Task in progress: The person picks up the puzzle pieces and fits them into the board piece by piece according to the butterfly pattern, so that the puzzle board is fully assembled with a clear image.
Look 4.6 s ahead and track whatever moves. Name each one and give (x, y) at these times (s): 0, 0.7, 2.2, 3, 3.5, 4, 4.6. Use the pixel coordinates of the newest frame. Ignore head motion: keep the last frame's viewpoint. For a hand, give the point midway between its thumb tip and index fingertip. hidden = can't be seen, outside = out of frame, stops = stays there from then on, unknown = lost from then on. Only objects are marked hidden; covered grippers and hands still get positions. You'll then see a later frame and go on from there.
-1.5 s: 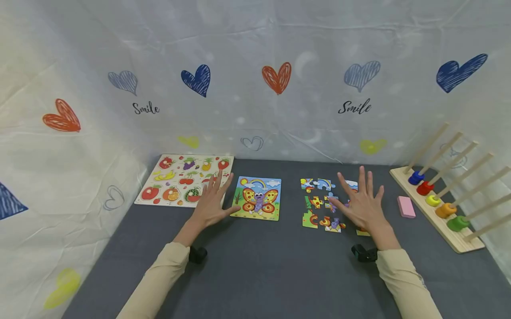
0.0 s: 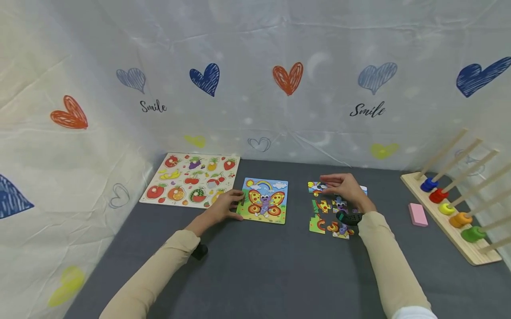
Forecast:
sun corner puzzle piece: (315, 187) (310, 186) (259, 187) (253, 186) stops
right hand: (321, 184) (314, 184) (263, 187) (256, 187) (253, 186) (260, 184) (315, 182)

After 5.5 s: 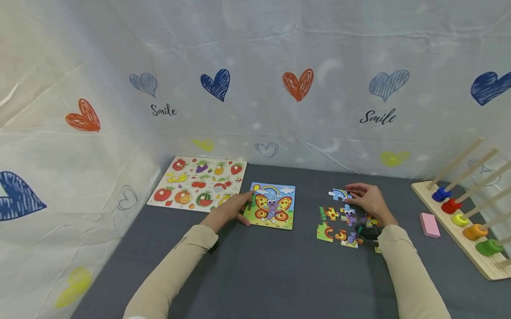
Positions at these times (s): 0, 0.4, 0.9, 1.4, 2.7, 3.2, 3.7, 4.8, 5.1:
rainbow puzzle piece: (340, 195) (333, 193) (314, 189) (293, 190) (270, 192) stops
right hand: (344, 194) (337, 192) (319, 189) (297, 188) (274, 191) (274, 191) (280, 186) (272, 190) (273, 191)

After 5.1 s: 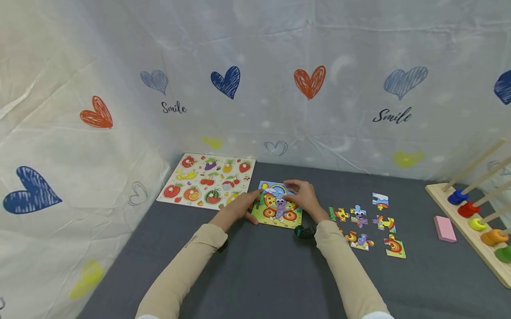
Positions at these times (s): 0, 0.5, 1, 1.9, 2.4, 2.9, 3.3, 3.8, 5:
cloud corner puzzle piece: (381, 200) (381, 200) (381, 200) (381, 200) (381, 200) (381, 200) (380, 199) (381, 199) (325, 192)
right hand: (282, 190) (282, 193) (282, 192) (313, 182) (362, 187) (386, 196) (383, 200) (385, 198) (328, 192)

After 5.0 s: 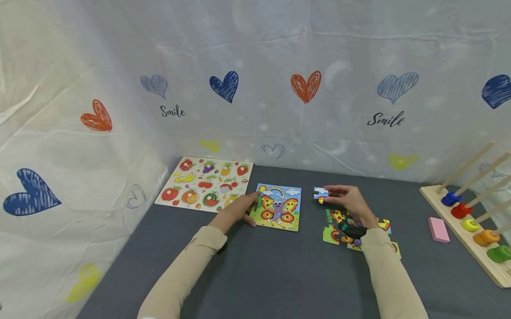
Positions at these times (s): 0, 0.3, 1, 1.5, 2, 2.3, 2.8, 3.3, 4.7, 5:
cloud corner puzzle piece: (321, 194) (304, 192) (291, 193) stops
right hand: (324, 194) (306, 192) (292, 195) (292, 192) (289, 193) (287, 193) (286, 192) (288, 193) (286, 194) (283, 196)

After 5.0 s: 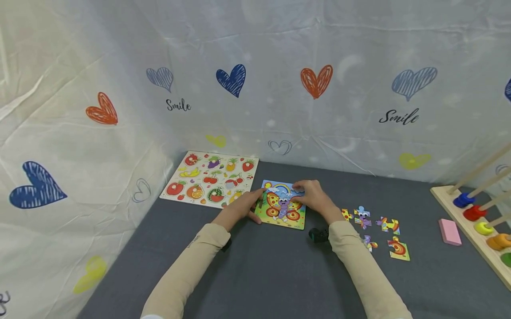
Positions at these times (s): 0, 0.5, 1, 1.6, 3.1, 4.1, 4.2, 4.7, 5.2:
right hand: (289, 194) (295, 195) (297, 194) (295, 195) (301, 192) (298, 192) stops

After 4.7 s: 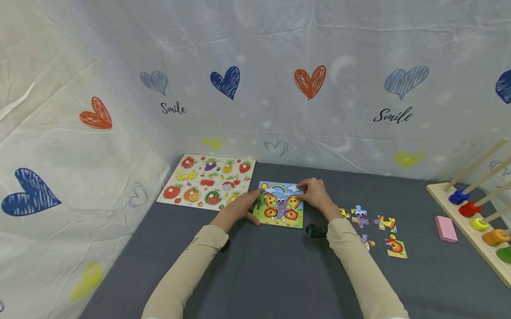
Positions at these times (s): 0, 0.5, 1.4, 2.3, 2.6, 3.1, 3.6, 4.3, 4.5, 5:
right hand: (294, 192) (293, 192) (296, 195) (294, 199) (295, 199) (302, 200) (337, 204) (342, 214) (341, 215) (343, 211)

